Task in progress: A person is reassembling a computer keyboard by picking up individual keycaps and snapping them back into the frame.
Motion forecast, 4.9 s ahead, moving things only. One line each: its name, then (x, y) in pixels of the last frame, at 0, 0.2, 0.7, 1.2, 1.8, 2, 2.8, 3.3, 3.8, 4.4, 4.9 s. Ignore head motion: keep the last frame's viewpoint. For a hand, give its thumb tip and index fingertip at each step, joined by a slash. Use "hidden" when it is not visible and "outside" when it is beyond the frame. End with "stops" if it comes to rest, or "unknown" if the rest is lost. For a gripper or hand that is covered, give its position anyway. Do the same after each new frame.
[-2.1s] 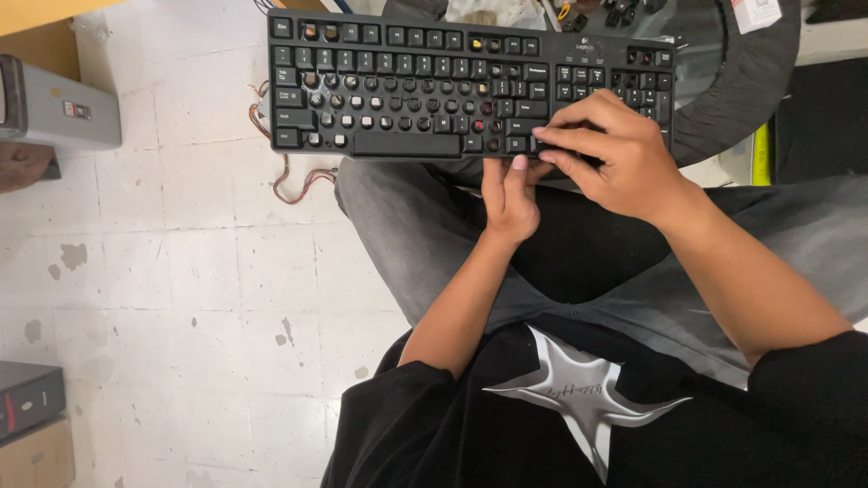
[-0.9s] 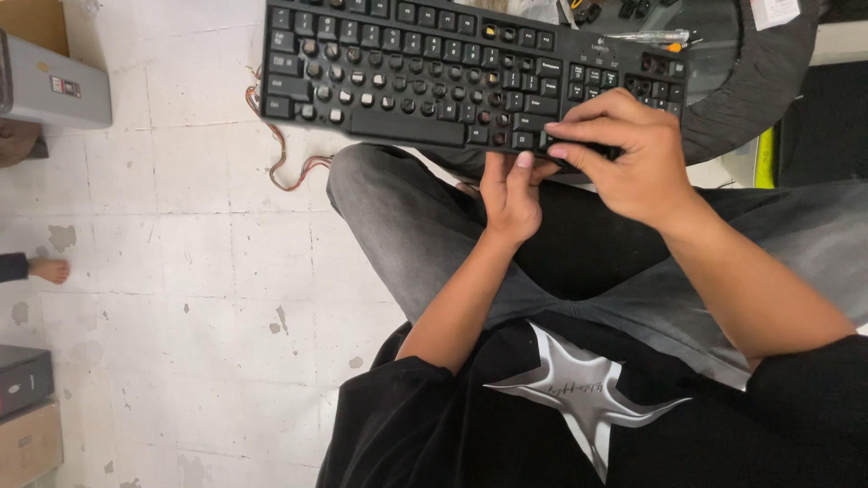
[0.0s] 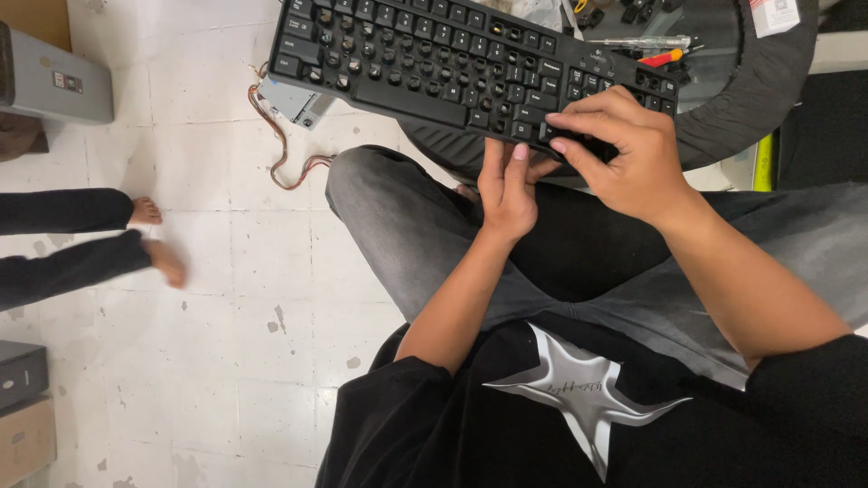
black Logitech keyboard frame: (476, 73) (474, 78) (456, 92) (446, 85) (432, 76) (427, 76) (436, 94) (433, 79) (453, 58) (545, 51) (569, 41)
black Ctrl keycap: (548, 133) (542, 139) (523, 150) (521, 139) (517, 127) (510, 130) (494, 131) (496, 131) (516, 131) (540, 137) (555, 131)
left hand: (521, 151)/(519, 117) (517, 157)/(508, 116) (511, 170)/(482, 132) (503, 160)/(472, 122) (500, 147)/(467, 107) (499, 147)/(463, 110) (495, 148)/(465, 114) (490, 145)/(456, 112) (511, 149)/(470, 102) (536, 151)/(527, 98) (557, 137)/(554, 99)
right hand: (562, 146)/(553, 123) (556, 149)/(545, 128) (529, 149)/(523, 142) (532, 137)/(522, 129) (526, 130)/(527, 121) (516, 134)/(516, 127) (493, 137)/(491, 137) (508, 129)/(501, 125) (526, 129)/(521, 121) (568, 134)/(626, 27) (584, 127)/(666, 22)

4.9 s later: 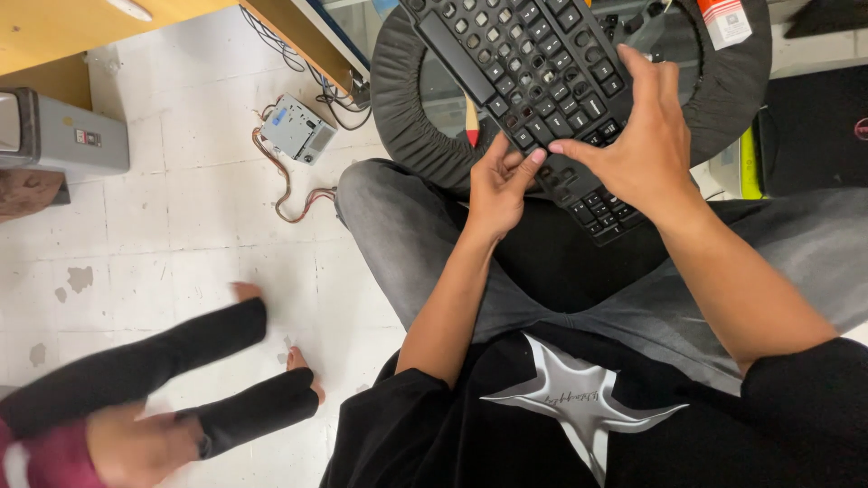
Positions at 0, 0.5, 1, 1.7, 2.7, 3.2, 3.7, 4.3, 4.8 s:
black Logitech keyboard frame: (540, 70) (537, 73) (538, 79) (554, 94) (544, 108) (535, 90) (511, 83) (487, 111) (423, 113)
black Ctrl keycap: (536, 153) (529, 159) (530, 154) (554, 173) (520, 188) hidden hidden hidden hidden
left hand: (538, 159)/(532, 123) (532, 165)/(520, 123) (540, 177)/(522, 121) (572, 209)/(526, 121) (512, 203)/(508, 155) (502, 180)/(488, 138) (425, 120)/(492, 99) (469, 145)/(480, 120) (422, 152)/(425, 150)
right hand: (562, 148)/(627, 49) (553, 153)/(613, 56) (552, 155)/(526, 148) (555, 182)/(560, 161) (523, 183)/(528, 186) (594, 103)/(630, 41) (585, 109)/(566, 75) (625, 98)/(615, 79) (764, 31)/(762, 4)

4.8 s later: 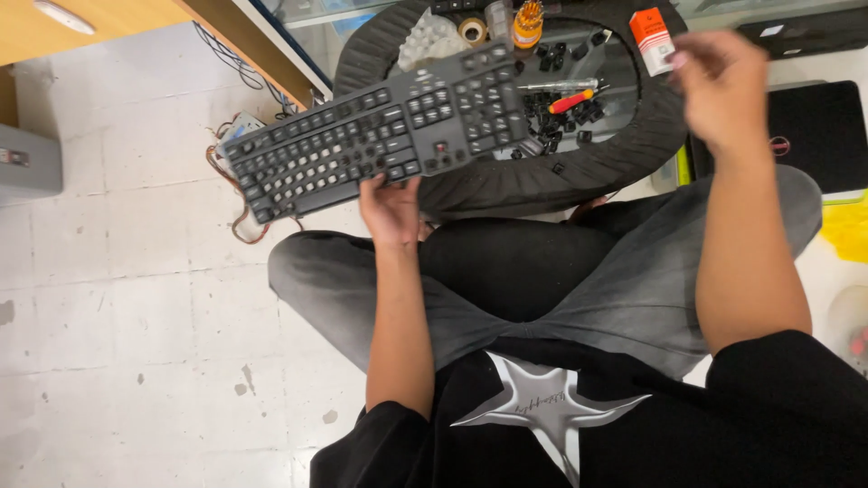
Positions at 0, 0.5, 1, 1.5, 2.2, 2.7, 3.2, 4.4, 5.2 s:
black Logitech keyboard frame: (377, 140) (363, 155) (367, 152) (377, 151) (424, 138) (450, 133) (460, 125) (410, 157) (396, 163)
small black keycap: hidden (547, 121) (548, 102) (548, 109) (594, 110) (606, 115) (623, 101) (549, 76) (525, 73)
left hand: (379, 178)/(382, 176) (368, 190)/(368, 189) (372, 190)/(371, 190) (383, 192)/(382, 188) (403, 171)/(411, 167) (454, 155)/(447, 143) (511, 174)/(489, 147) (474, 193)/(457, 174) (456, 196)/(434, 174)
right hand: (681, 64)/(677, 42) (554, 134)/(547, 120) (561, 108)/(553, 91) (563, 113)/(552, 97) (603, 116)/(602, 100) (618, 118)/(610, 108) (631, 104)/(627, 90) (545, 95)/(549, 63) (524, 89)/(525, 62)

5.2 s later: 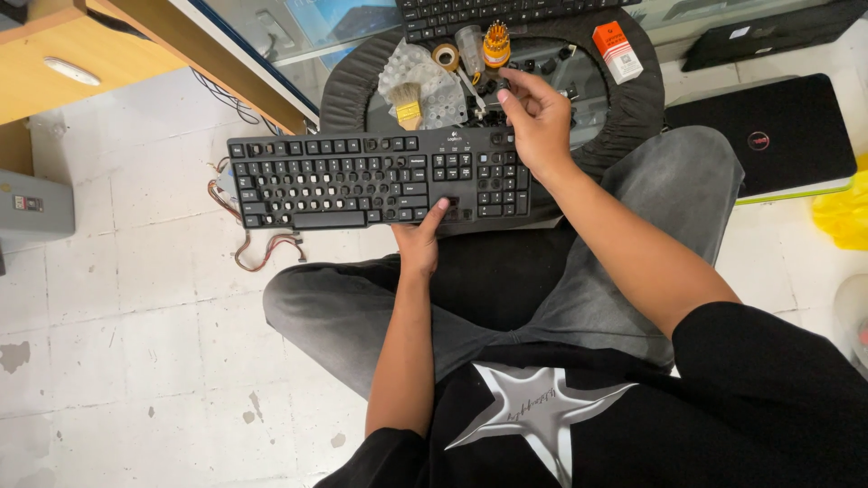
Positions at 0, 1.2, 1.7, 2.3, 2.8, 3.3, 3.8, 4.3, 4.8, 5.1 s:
black Logitech keyboard frame: (382, 178) (454, 141) (462, 142) (437, 150) (408, 160) (390, 171) (382, 179) (381, 179) (378, 176) (386, 169)
small black keycap: (502, 84) (611, 86) (617, 93) (580, 108) (523, 146) (500, 149) (490, 149) (490, 149) (494, 148) (505, 146)
left hand: (444, 206)/(421, 187) (507, 191)/(499, 176) (513, 193)/(503, 174) (493, 188)/(477, 164) (471, 190)/(463, 182) (458, 196)/(447, 185) (451, 199)/(433, 183) (453, 201)/(431, 182) (455, 198)/(430, 182) (470, 194)/(438, 170)
right hand: (502, 99)/(501, 74) (603, 102)/(615, 77) (609, 108)/(621, 89) (578, 123)/(586, 100) (524, 161)/(522, 139) (504, 160)/(499, 144) (491, 162)/(488, 143) (492, 163)/(491, 143) (493, 155)/(494, 133) (500, 152)/(509, 119)

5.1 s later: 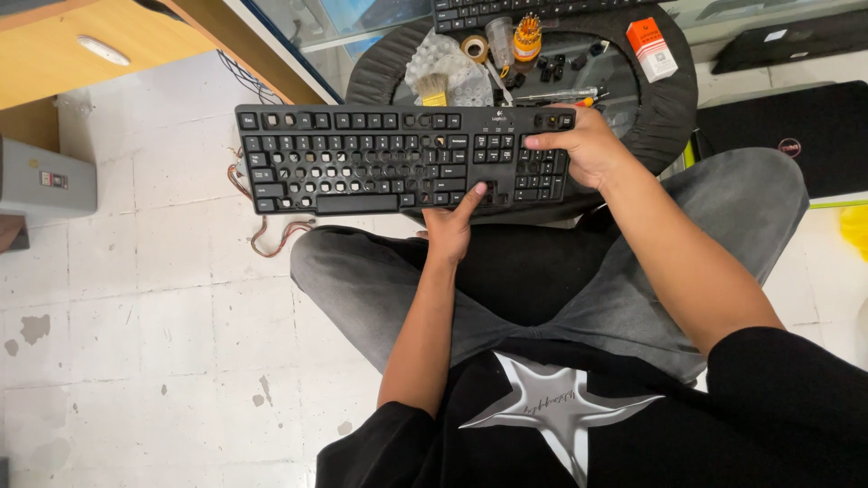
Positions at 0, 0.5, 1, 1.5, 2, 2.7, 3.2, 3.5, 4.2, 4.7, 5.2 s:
black Logitech keyboard frame: (407, 159) (421, 145) (439, 129) (434, 135) (430, 147) (414, 167) (385, 182) (380, 183) (381, 182) (392, 160) (391, 150)
small black keycap: (528, 141) (537, 140) (558, 142) (559, 130) (569, 126) (552, 133) (510, 141) stops
left hand: (489, 189)/(458, 164) (490, 183)/(463, 156) (507, 174)/(479, 142) (501, 172)/(479, 147) (510, 178)/(493, 156) (496, 189)/(480, 170) (479, 192)/(460, 177) (482, 188)/(455, 166) (488, 194)/(473, 171) (482, 191)/(456, 167) (492, 179)/(458, 162)
right hand: (522, 147)/(533, 115) (530, 144)/(549, 120) (555, 146)/(570, 127) (558, 138)/(577, 100) (569, 134)/(568, 125) (554, 135)/(568, 117) (508, 151)/(511, 140) (505, 143)/(506, 132) (522, 149)/(538, 100) (522, 141)/(522, 136) (520, 139)/(518, 137)

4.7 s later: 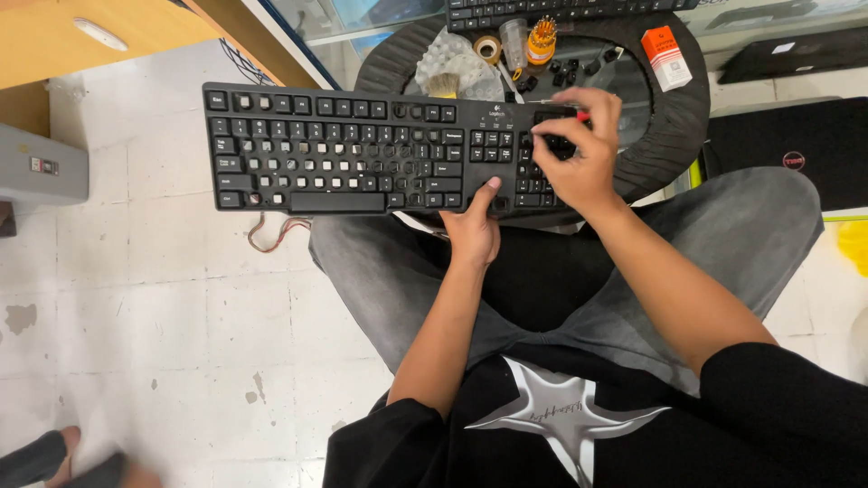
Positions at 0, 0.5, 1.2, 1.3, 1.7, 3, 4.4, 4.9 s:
black Logitech keyboard frame: (404, 152) (403, 142) (416, 129) (414, 128) (412, 130) (419, 114) (377, 142) (398, 129)
left hand: (493, 187)/(468, 162) (504, 175)/(469, 156) (516, 177)/(486, 154) (517, 178)/(486, 156) (512, 179)/(487, 160) (493, 207)/(489, 189) (444, 172)/(426, 163) (464, 174)/(452, 157)
right hand: (537, 138)/(538, 132) (535, 135)/(534, 133) (548, 136)/(550, 129) (550, 138)/(556, 129) (547, 146)/(551, 142) (547, 196)/(535, 163) (574, 124)/(574, 114) (572, 141)/(571, 116)

